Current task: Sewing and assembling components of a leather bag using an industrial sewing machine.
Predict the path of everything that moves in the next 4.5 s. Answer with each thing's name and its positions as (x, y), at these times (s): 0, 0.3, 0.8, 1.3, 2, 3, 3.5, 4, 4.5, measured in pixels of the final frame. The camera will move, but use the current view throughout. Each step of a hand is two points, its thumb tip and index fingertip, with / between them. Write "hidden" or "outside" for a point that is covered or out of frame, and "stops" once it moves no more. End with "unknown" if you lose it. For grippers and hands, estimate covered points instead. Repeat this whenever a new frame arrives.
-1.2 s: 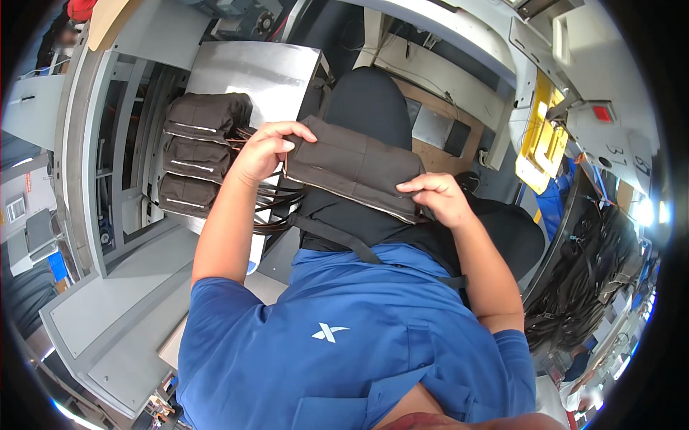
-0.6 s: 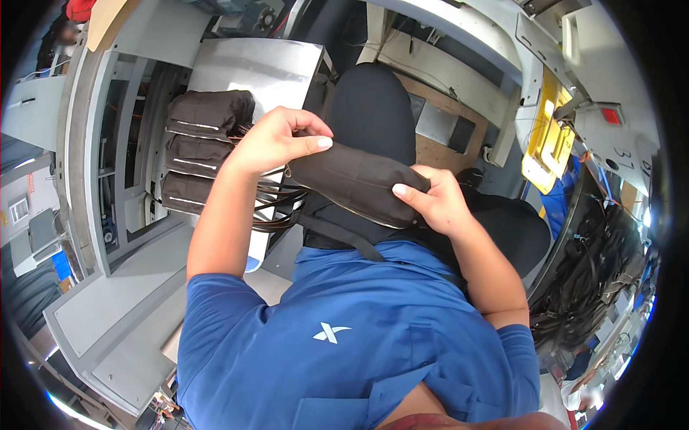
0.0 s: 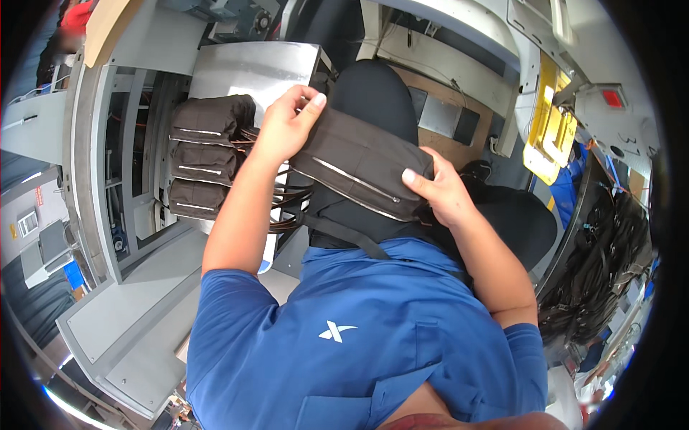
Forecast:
dark brown zippered bag with strap: (361, 163) (365, 162) (367, 163) (359, 156) (367, 155) (171, 159) (198, 157) (214, 147) hidden
left hand: (325, 103)/(319, 109) (331, 111)/(323, 113) (381, 148)/(374, 102) (348, 116)/(335, 86) (326, 101)/(328, 110) (181, 144)/(175, 139) (198, 161)/(184, 172) (222, 141)/(198, 143) (339, 86)/(329, 65)
right hand: (406, 169)/(400, 161) (405, 186)/(400, 169) (419, 181)/(421, 163) (378, 204)/(402, 148) (427, 171)/(415, 165) (407, 217)/(411, 207) (354, 181)/(348, 174) (408, 194)/(412, 177) (554, 176)/(553, 176)

